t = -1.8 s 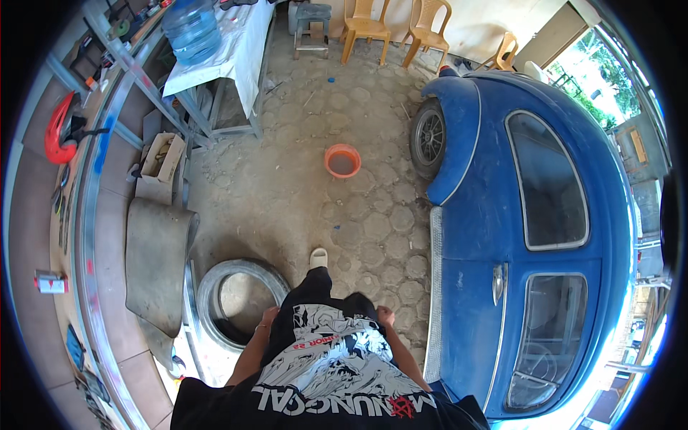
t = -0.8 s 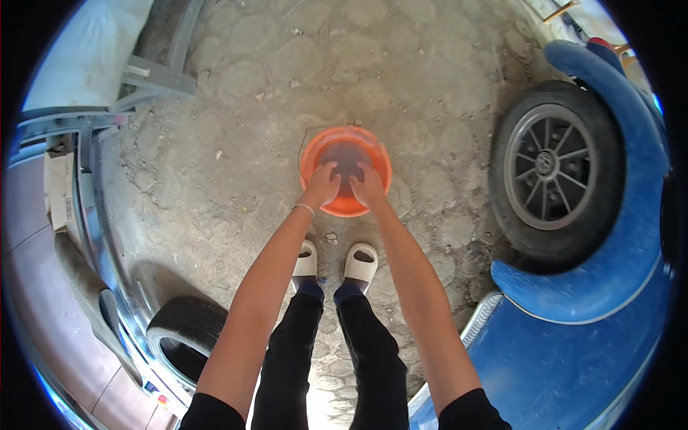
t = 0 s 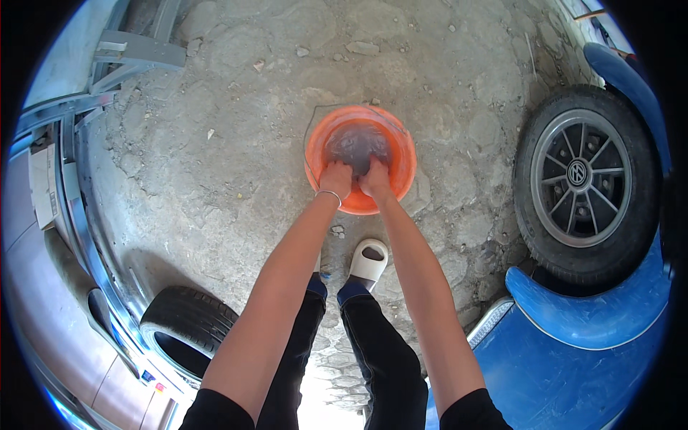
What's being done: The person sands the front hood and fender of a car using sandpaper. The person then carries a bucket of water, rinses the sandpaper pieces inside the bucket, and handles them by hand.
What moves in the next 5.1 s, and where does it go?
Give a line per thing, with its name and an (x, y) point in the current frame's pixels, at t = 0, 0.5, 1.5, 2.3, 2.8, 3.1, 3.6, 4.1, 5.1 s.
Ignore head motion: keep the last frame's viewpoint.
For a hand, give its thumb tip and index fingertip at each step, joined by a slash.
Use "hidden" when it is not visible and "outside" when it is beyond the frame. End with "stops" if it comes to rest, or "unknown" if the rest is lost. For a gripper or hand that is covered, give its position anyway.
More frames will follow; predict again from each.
small dark folded sandpaper pad: hidden (355, 169) (458, 417) outside outside (426, 265) (383, 166) (382, 166) (380, 181)
left hand: (343, 180)/(347, 173) (350, 172)/(356, 161) (452, 415)/(475, 395) outside outside (344, 270)/(346, 250) (352, 172)/(358, 159) (351, 179)/(354, 175) (362, 154)/(360, 162)
right hand: (361, 176)/(370, 156) (358, 170)/(356, 164) (499, 410)/(504, 397) outside outside/(523, 414) (432, 263)/(438, 247) (378, 161)/(380, 156) (379, 165)/(381, 159) (385, 177)/(387, 170)

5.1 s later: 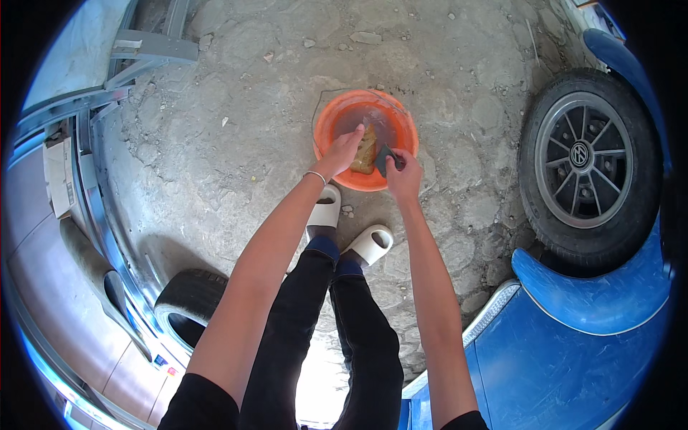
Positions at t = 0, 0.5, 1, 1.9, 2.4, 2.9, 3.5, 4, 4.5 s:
small dark folded sandpaper pad: (385, 161) (387, 160) (408, 180) hidden hidden hidden hidden hidden outside
olive-tan sandpaper sheet: (364, 150) (373, 140) (385, 147) hidden hidden hidden hidden hidden outside
left hand: (367, 136)/(366, 144) (361, 149)/(366, 123) (355, 142)/(363, 133) unknown
right hand: (390, 157)/(392, 151) (391, 153)/(389, 144) (411, 165)/(407, 135) unknown

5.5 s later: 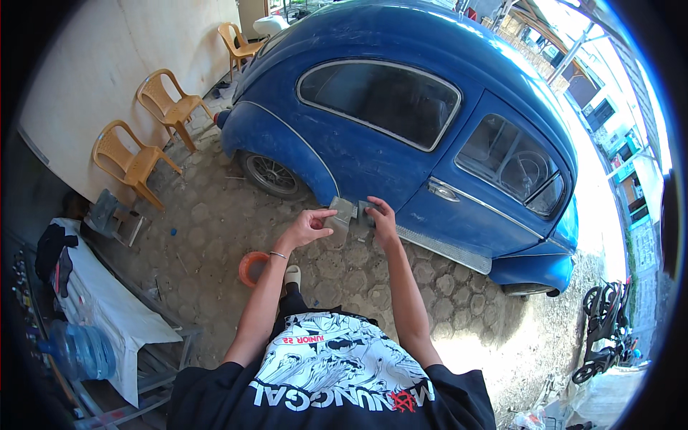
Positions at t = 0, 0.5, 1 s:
small dark folded sandpaper pad: (367, 212) (339, 195) (350, 200)
olive-tan sandpaper sheet: (340, 218) (308, 181) (317, 180)
left hand: (333, 232)/(339, 213) (308, 193)/(307, 180) (319, 181)/(315, 179)
right hand: (364, 212)/(365, 198) (333, 199)/(342, 183) (345, 199)/(358, 189)

